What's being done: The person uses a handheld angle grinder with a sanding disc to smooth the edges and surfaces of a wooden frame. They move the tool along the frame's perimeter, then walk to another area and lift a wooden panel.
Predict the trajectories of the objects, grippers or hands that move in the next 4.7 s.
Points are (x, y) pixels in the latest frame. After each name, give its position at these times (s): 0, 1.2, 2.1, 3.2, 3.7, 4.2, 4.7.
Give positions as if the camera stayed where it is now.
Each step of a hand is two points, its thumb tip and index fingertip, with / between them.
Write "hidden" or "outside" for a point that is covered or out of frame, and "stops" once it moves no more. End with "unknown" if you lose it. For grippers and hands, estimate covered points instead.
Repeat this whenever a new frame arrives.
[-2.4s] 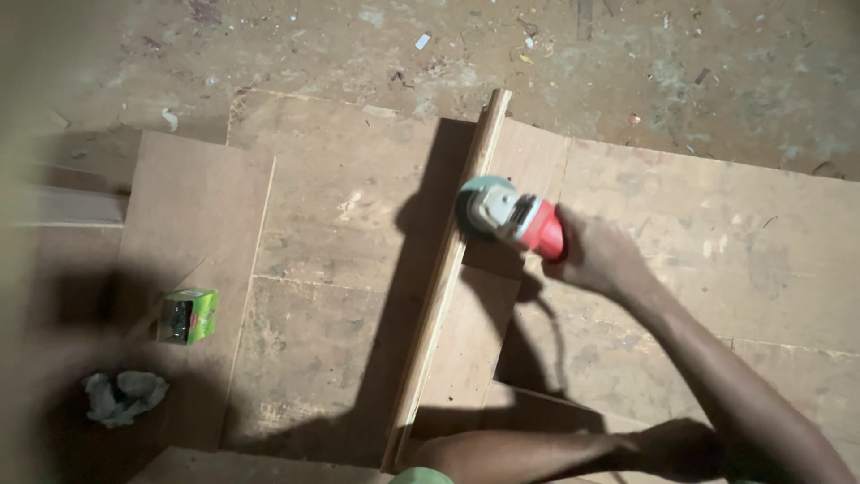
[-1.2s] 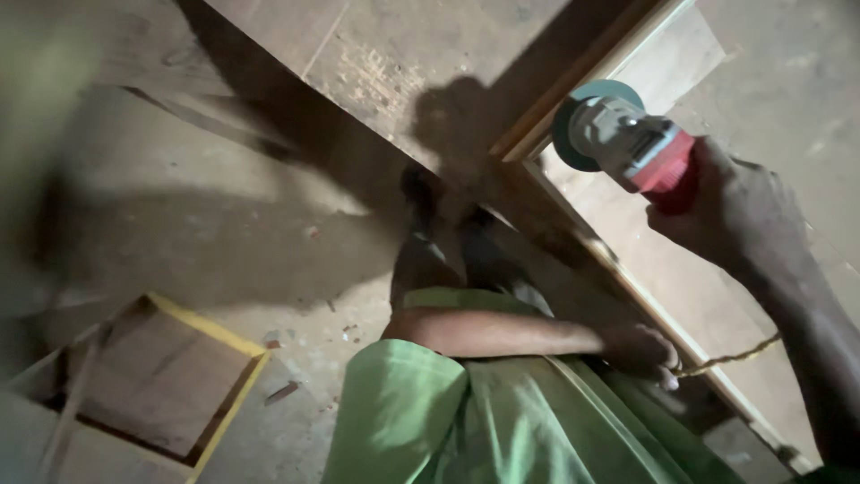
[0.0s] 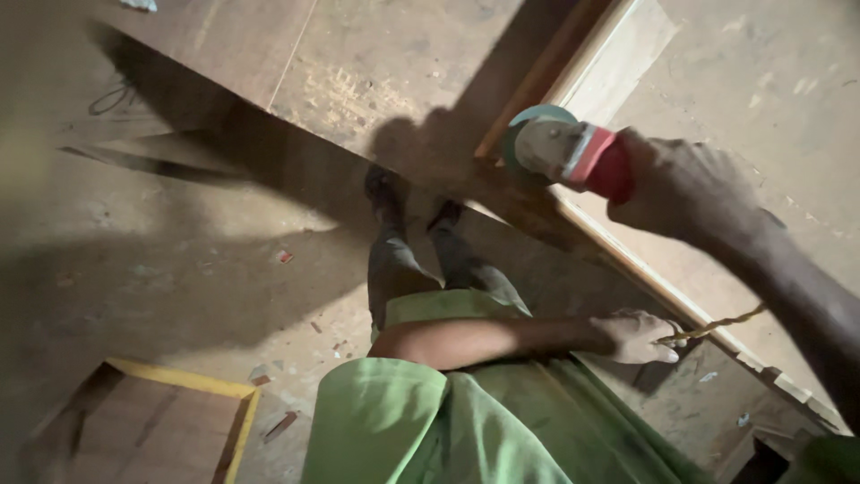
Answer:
red angle grinder with sanding disc: (587, 157) (502, 263) (486, 267) (499, 225) (498, 228) (497, 230) (501, 236)
left hand: (674, 360)/(675, 344) (504, 341)/(488, 307) (496, 280)/(482, 237) (527, 229)/(498, 214) (524, 230)/(501, 217) (522, 233)/(502, 217) (530, 238)/(513, 227)
right hand: (629, 196)/(633, 151) (481, 312)/(500, 271) (488, 306)/(469, 274) (535, 283)/(534, 211) (531, 286)/(529, 218) (530, 287)/(528, 221) (529, 295)/(528, 238)

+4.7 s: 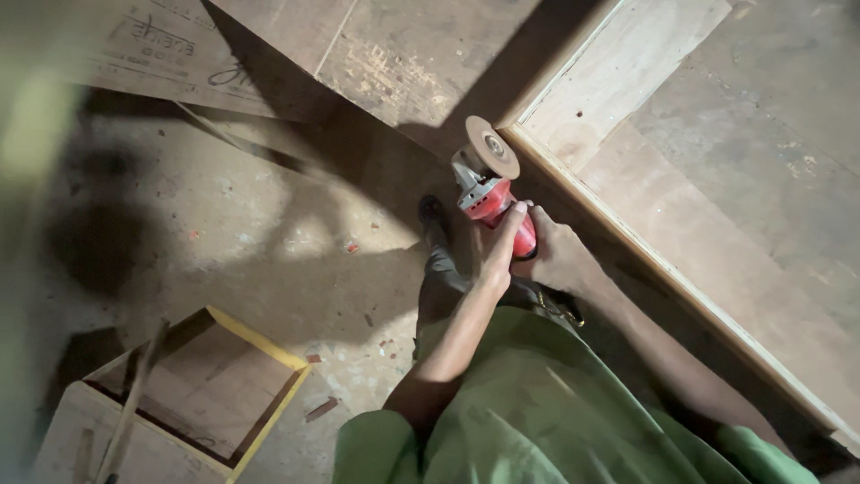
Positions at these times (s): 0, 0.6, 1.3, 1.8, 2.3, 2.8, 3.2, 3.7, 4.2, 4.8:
red angle grinder with sanding disc: (494, 203) (510, 208) (479, 223) (495, 215) (532, 221) (515, 215) (501, 210) (481, 219) (487, 213) (481, 204)
left hand: (523, 208)/(512, 199) (546, 218)/(502, 203) (511, 227)/(488, 215) (531, 223)/(499, 205) (569, 243)/(515, 226) (546, 233)/(499, 206) (530, 227)/(509, 212) (512, 229)/(504, 219) (504, 221)/(504, 207) (499, 211)/(504, 209)
right hand: (514, 265)/(524, 209) (521, 279)/(507, 225) (492, 277)/(498, 229) (498, 273)/(508, 230) (525, 281)/(520, 251) (511, 276)/(510, 240) (505, 272)/(518, 232) (502, 269)/(520, 224) (499, 272)/(522, 225) (480, 257)/(517, 210)

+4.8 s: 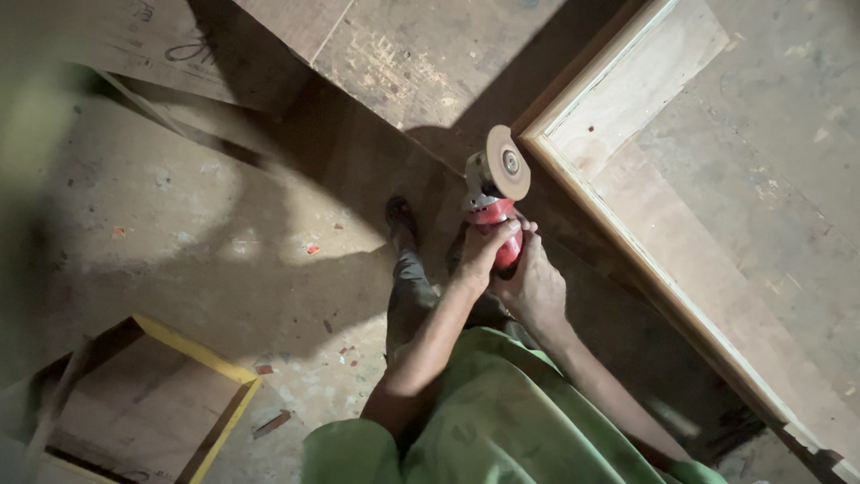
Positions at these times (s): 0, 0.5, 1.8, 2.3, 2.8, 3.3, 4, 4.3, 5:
red angle grinder with sanding disc: (494, 215) (494, 214) (705, 252) (799, 293) (794, 304) (697, 189) (623, 138) (641, 125) (623, 99)
left hand: (517, 224)/(519, 221) (514, 226)/(519, 218) (613, 365)/(618, 301) (669, 370)/(658, 322) (641, 333)/(660, 304) (480, 267)/(473, 259) (449, 239)/(454, 219) (455, 237)/(455, 222) (459, 241)/(461, 221)
right hand: (492, 270)/(530, 223) (494, 269)/(532, 222) (612, 321)/(627, 284) (712, 318)/(761, 299) (760, 304)/(795, 282) (668, 232)/(713, 190) (632, 183)/(661, 153) (657, 173)/(683, 144) (649, 134)/(671, 101)

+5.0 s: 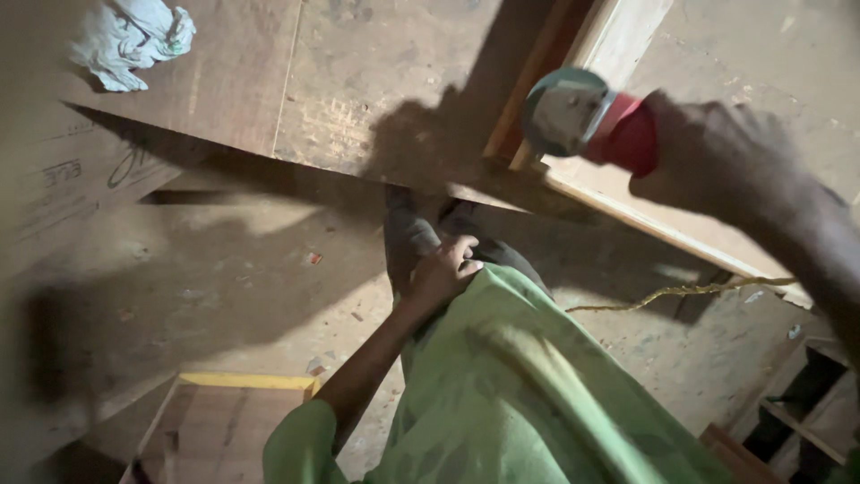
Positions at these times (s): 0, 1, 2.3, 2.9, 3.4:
red angle grinder with sanding disc: (614, 129) (722, 73) (788, 443) (760, 470) outside
left hand: (479, 265)/(472, 242) (490, 266)/(484, 243) (674, 432)/(726, 412) (668, 468)/(683, 441) outside
right hand: (650, 167)/(663, 123) (708, 151)/(755, 77) (811, 444)/(825, 426) (761, 470)/(765, 457) outside

